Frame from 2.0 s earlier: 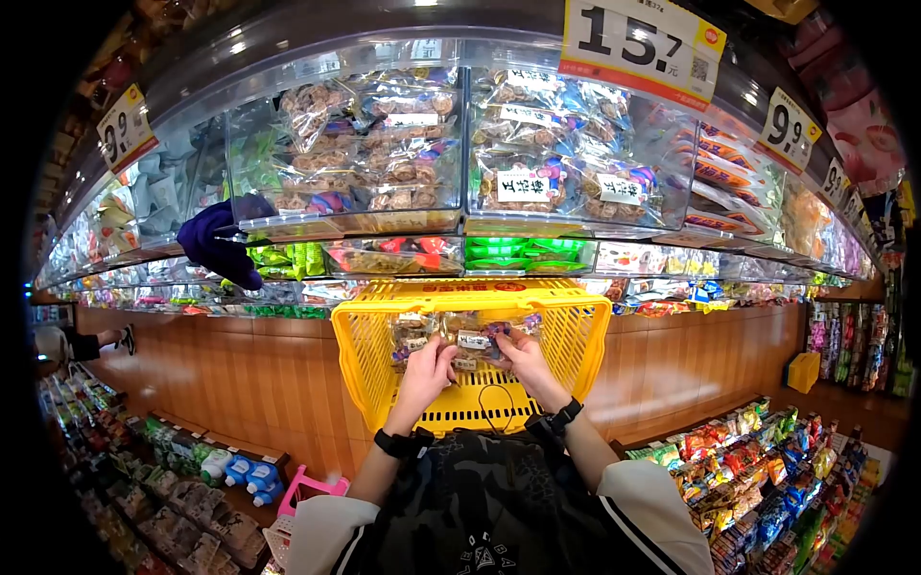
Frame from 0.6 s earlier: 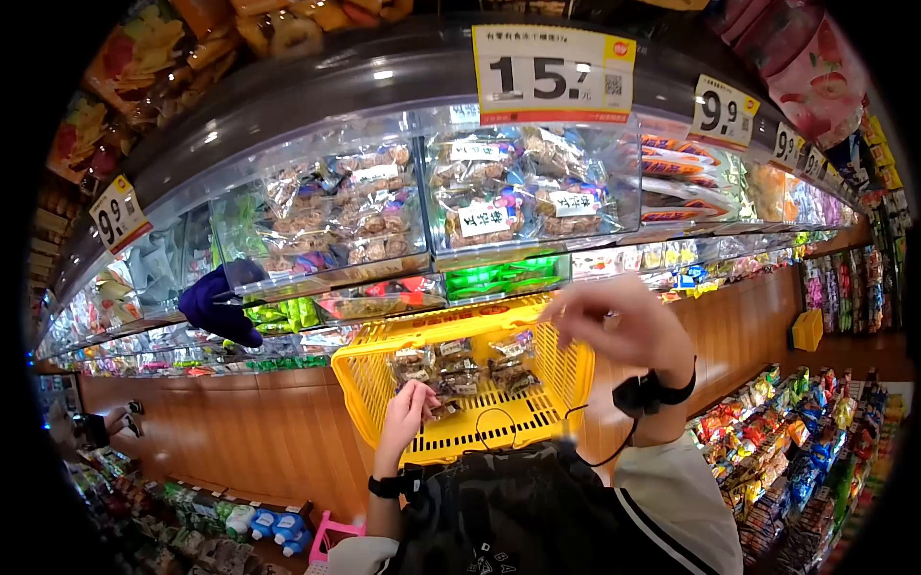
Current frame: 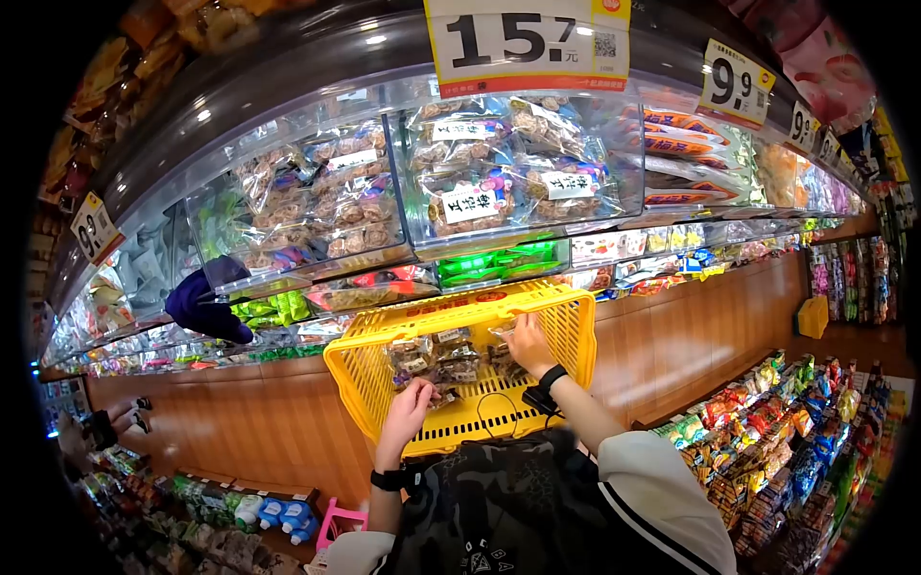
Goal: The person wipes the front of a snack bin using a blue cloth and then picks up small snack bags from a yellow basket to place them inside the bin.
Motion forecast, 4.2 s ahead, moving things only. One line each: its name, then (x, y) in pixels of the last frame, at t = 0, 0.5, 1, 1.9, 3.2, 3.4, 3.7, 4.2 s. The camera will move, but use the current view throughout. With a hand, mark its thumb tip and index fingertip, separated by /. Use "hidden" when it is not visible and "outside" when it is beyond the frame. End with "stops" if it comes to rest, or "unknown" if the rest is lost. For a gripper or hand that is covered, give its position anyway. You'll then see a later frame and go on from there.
clear bag of dried plums with white label: (507, 338) (503, 344) (496, 348) (455, 382) (490, 393) (490, 404) (481, 418) (561, 261)
left hand: (429, 385)/(433, 388) (438, 381)/(440, 384) (451, 376)/(449, 373) (423, 362)/(425, 361) (452, 429)/(472, 418) (456, 430)/(472, 419) (451, 437)/(464, 435) (377, 403)/(380, 404)
right hand: (502, 334)/(517, 312) (502, 349)/(507, 323) (494, 341)/(493, 326) (473, 372)/(476, 388) (513, 397)/(489, 353) (514, 408)/(484, 371) (505, 414)/(473, 388) (568, 298)/(568, 218)

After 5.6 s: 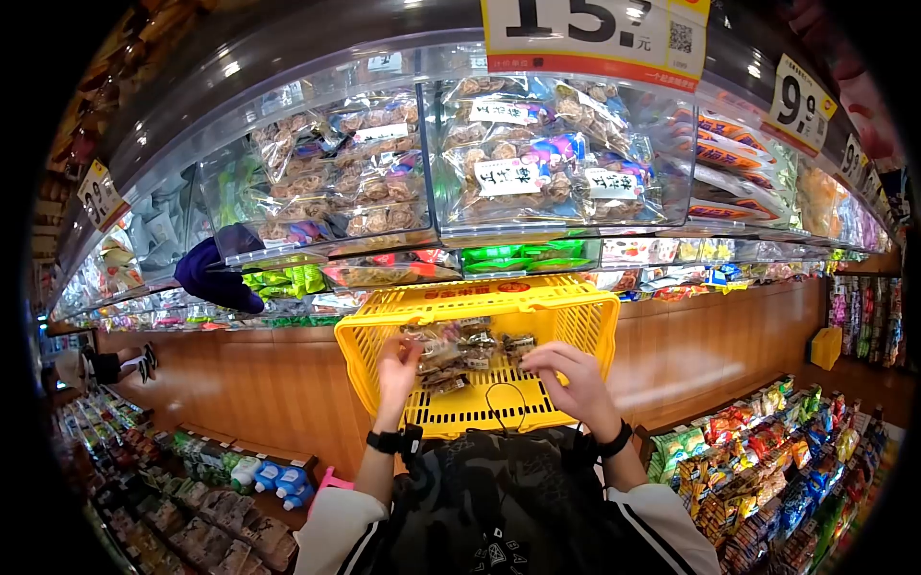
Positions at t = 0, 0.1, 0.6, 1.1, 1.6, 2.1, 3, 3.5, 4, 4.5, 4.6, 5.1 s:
clear bag of dried plums with white label: (432, 346) (443, 357) (506, 366) (499, 114) stops
clear bag of dried plums with white label: hidden hidden hidden hidden hidden (428, 338) (489, 337) (520, 366) (577, 314) (617, 105) hidden hidden
left hand: (420, 342)/(411, 339) (429, 353)/(422, 349) (442, 335)/(459, 332) (436, 345)/(452, 344) (431, 337)/(412, 319) (448, 305)/(439, 295) (487, 327)/(464, 300) (505, 360)/(499, 357) (486, 396)/(485, 387) (438, 390)/(443, 382) (421, 387)/(427, 380) (330, 370)/(337, 365)
right hand: (539, 367)/(530, 363) (522, 362)/(515, 354) (546, 362)/(537, 352) (615, 126)/(609, 122) (511, 399)/(506, 395) (511, 370)/(510, 377) (510, 323)/(512, 318) (511, 368)/(534, 312) (549, 342)/(559, 265) (609, 86)/(625, 78) (611, 62)/(632, 64) (618, 59)/(644, 55)

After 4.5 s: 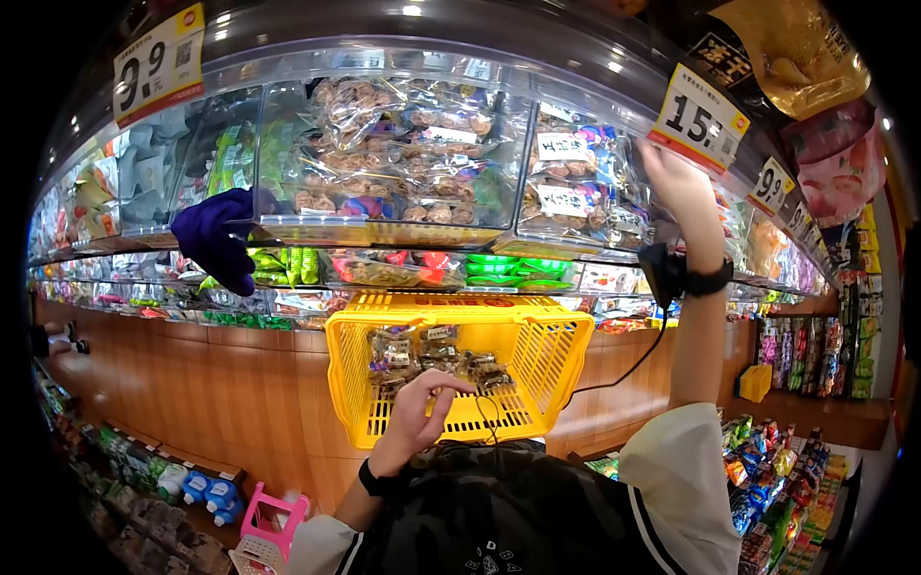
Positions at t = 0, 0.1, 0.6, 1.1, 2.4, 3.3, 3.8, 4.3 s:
clear bag of dried plums with white label: (394, 349) (394, 349) (394, 349) (394, 349) (464, 363) (535, 362) (524, 356) (527, 350)
left hand: (452, 389)/(460, 381) (436, 387)/(443, 379) (327, 368)/(334, 363) (394, 366)/(381, 352) (445, 364)/(435, 367) (515, 382)/(503, 358) (508, 381)/(501, 392) (503, 372)/(498, 377)
right hand: (633, 146)/(642, 141) (633, 126)/(644, 129) (642, 126)/(657, 125) (579, 375)/(560, 336) (514, 397)/(509, 395) (563, 376)/(562, 337) (567, 345)/(540, 353) (578, 337)/(547, 349)

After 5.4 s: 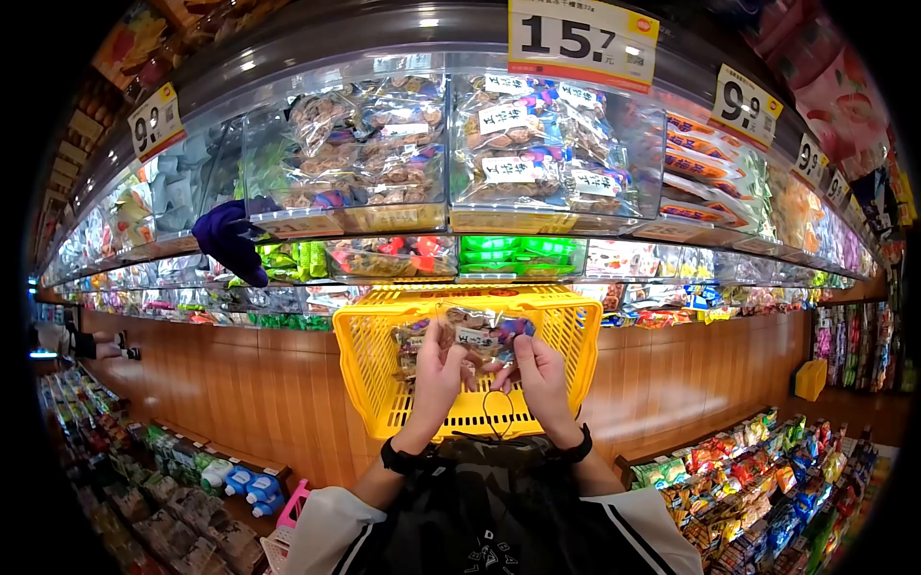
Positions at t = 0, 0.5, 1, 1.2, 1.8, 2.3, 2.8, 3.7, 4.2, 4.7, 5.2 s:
clear bag of dried plums with white label: (482, 338) (461, 345) (475, 369) (476, 376) (480, 376) (482, 357) (489, 366) (484, 371) (487, 374) (460, 345) (472, 330)
left hand: (465, 341)/(469, 331) (437, 324)/(441, 324) (470, 366)/(476, 354) (463, 363)/(471, 348) (484, 372)/(476, 355) (469, 358)/(465, 352) (471, 358)/(473, 352) (469, 348)/(475, 353) (472, 349)/(463, 366) (437, 332)/(443, 362) (481, 363)/(470, 360)
right hand: (523, 333)/(497, 342) (488, 381)/(482, 352) (489, 370)/(490, 353) (485, 367)/(488, 358) (489, 357)/(484, 351) (503, 353)/(496, 343) (505, 346)/(503, 342) (503, 347)/(502, 337) (505, 344)/(508, 335) (489, 351)/(494, 320) (474, 376)/(482, 315)

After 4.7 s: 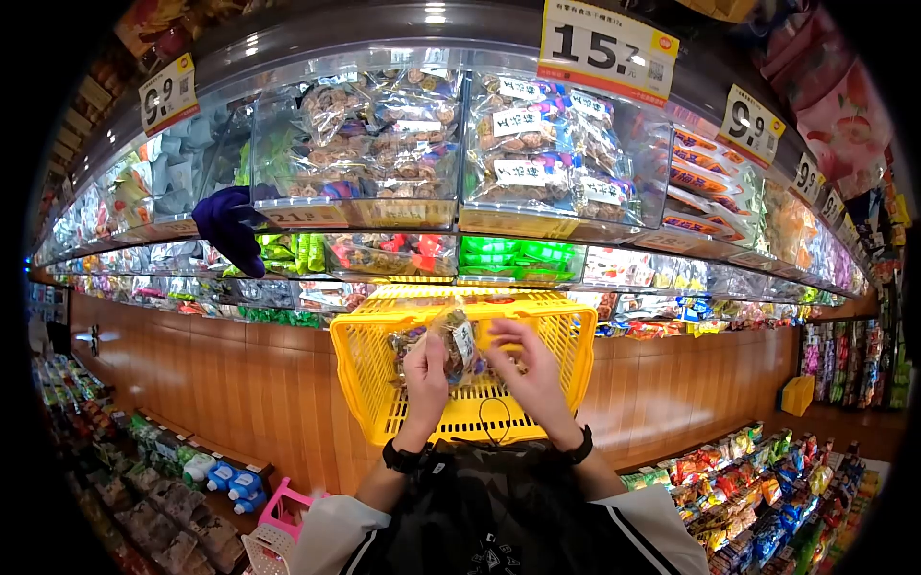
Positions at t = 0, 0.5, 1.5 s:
clear bag of dried plums with white label: (459, 346) (474, 330) (608, 129)
left hand: (436, 333)/(440, 363) (482, 364)/(471, 361) (434, 374)/(431, 372)
right hand: (488, 353)/(494, 322) (474, 377)/(483, 316) (645, 146)/(653, 132)

